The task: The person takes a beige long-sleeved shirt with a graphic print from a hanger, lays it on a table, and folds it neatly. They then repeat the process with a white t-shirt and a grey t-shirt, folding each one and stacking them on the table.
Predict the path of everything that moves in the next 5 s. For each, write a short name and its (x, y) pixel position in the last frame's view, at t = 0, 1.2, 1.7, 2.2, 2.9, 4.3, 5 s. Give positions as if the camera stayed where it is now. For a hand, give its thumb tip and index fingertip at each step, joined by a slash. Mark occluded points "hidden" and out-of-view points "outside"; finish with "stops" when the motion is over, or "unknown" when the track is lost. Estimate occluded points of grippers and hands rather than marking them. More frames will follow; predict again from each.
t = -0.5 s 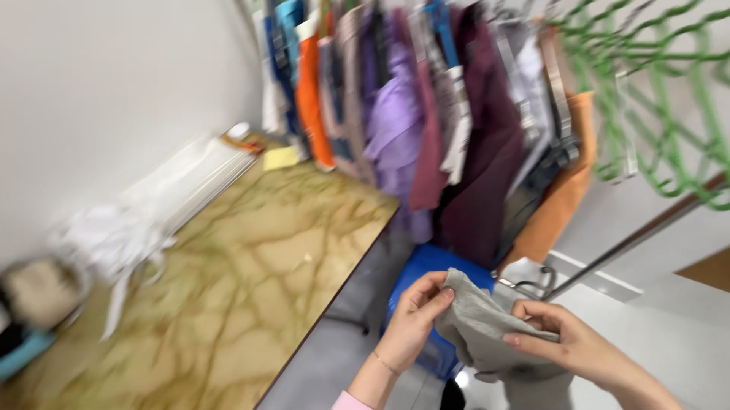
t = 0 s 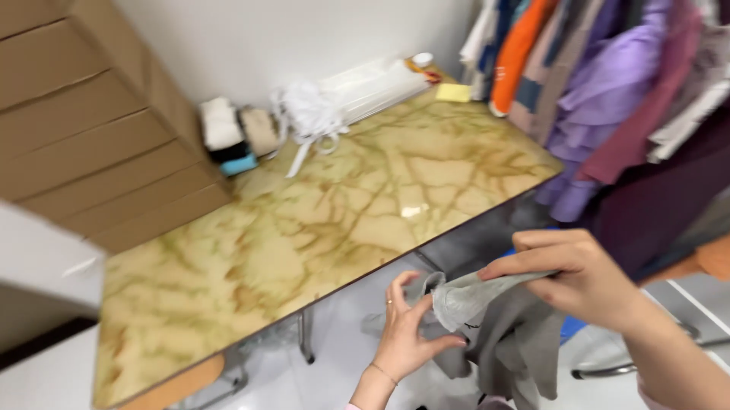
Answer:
grey Champion t-shirt: (502, 330) (524, 315) (433, 351) (421, 288) (357, 195) (379, 232) (381, 231)
left hand: (466, 343)/(447, 298) (338, 318)/(349, 309) (238, 363)/(265, 334) (190, 291)/(197, 279) (235, 173)/(231, 182) (310, 316)/(298, 328) (287, 330)/(282, 338)
right hand: (515, 270)/(484, 270) (617, 261)/(585, 245) (614, 274)/(597, 242) (568, 165)/(560, 158) (396, 104)/(404, 107) (465, 210)/(477, 217) (488, 209)/(498, 210)

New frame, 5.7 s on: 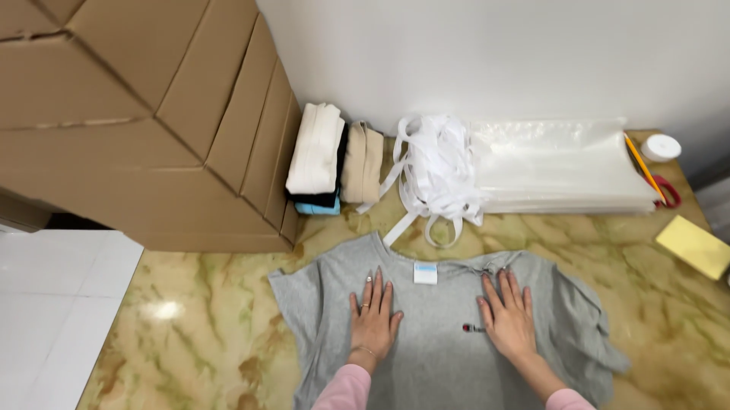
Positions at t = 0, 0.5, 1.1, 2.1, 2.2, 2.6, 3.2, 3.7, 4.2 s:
grey Champion t-shirt: (439, 353) (439, 353) (439, 341) (456, 366) (454, 362) (456, 358) (452, 365) (467, 369) (452, 368)
left hand: (401, 312)/(389, 282) (263, 317)/(254, 309) (283, 301)/(274, 305) (394, 339)/(390, 335) (381, 333)/(375, 314) (379, 334)/(367, 302) (378, 334)/(365, 303) (483, 320)/(490, 325) (495, 307)/(498, 319)
right hand: (481, 300)/(485, 275) (484, 258)/(490, 234) (487, 258)/(492, 234) (610, 317)/(644, 316) (591, 318)/(629, 321) (685, 336)/(692, 355) (653, 349)/(665, 355) (612, 335)/(614, 316) (545, 394)/(531, 354)

